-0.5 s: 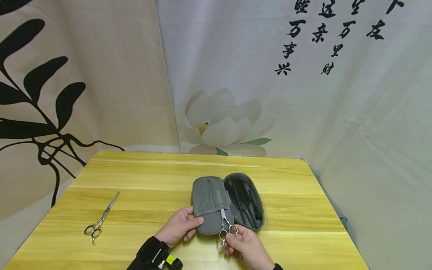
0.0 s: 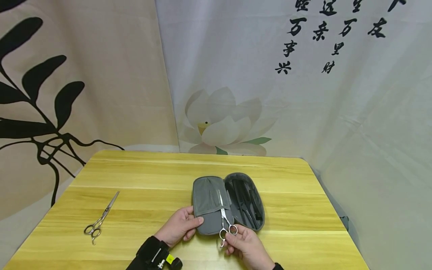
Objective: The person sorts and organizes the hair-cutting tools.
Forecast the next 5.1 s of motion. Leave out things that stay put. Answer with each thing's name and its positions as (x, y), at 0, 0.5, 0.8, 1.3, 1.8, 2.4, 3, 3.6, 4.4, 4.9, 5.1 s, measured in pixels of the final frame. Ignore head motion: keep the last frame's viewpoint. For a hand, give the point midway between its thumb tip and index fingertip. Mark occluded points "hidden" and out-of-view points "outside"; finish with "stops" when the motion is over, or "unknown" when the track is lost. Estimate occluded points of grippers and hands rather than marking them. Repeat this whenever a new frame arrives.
right hand: (224, 236) (223, 235) (223, 234) (224, 234) (224, 233) (222, 231) stops

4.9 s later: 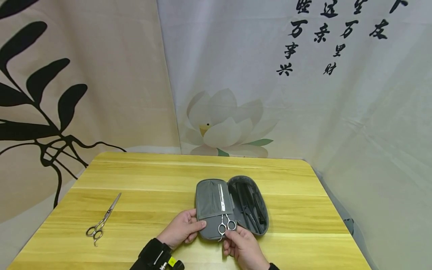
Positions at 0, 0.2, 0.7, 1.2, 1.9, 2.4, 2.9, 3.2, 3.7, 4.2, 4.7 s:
left hand: (206, 220) (206, 220) (206, 220) (206, 220) (206, 220) (206, 220) (206, 220) (206, 220) (205, 222) (143, 204) (107, 219)

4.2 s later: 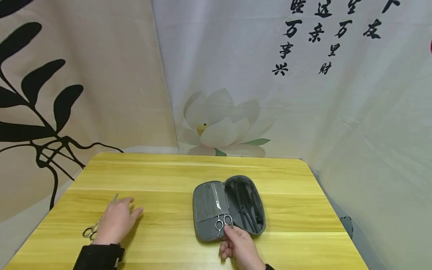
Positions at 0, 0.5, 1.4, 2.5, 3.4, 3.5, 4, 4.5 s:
silver hair scissors with dark pivot: (103, 217) (105, 212) (111, 219) (205, 222) (209, 223) (208, 222) (209, 223) (207, 226)
left hand: (140, 205) (104, 220) (110, 221) (208, 220) (203, 215) (198, 211) (192, 211) (198, 217)
right hand: (219, 228) (217, 233) (216, 253) (215, 236) (221, 231) (221, 231) (221, 232) (219, 234)

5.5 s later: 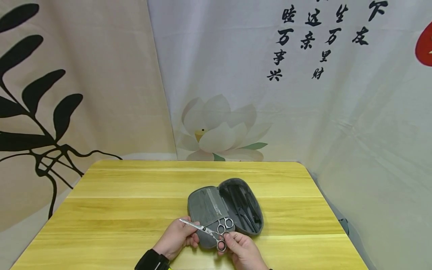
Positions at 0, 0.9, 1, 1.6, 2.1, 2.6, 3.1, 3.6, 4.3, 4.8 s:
gray zippered tool case: (225, 210) (203, 197) (203, 198) (203, 198) (203, 198) (202, 198) (203, 198) (208, 200) (212, 202) (212, 202)
silver hair scissors with dark pivot: (207, 230) (222, 219) (224, 220) (228, 225) (222, 225) (212, 226) (207, 226) stops
right hand: (220, 238) (235, 224) (238, 224) (239, 220) (233, 223) (220, 236) (218, 240) (217, 241) (219, 240) (221, 239)

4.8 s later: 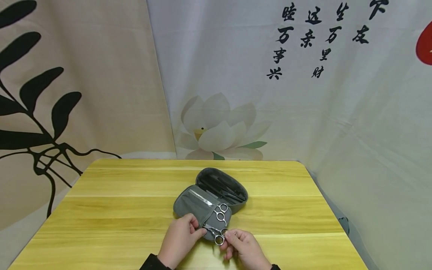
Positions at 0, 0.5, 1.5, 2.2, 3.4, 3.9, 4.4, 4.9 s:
left hand: (199, 230) (196, 229) (200, 232) (189, 211) (204, 219) stops

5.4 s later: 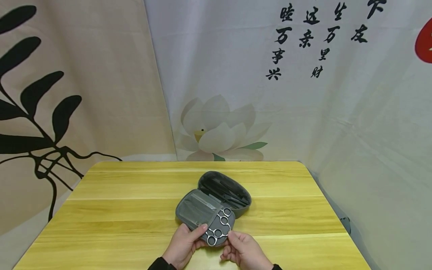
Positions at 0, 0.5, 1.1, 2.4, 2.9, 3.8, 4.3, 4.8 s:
right hand: (222, 235) (222, 236) (221, 236) (220, 244) (220, 242) (221, 239) stops

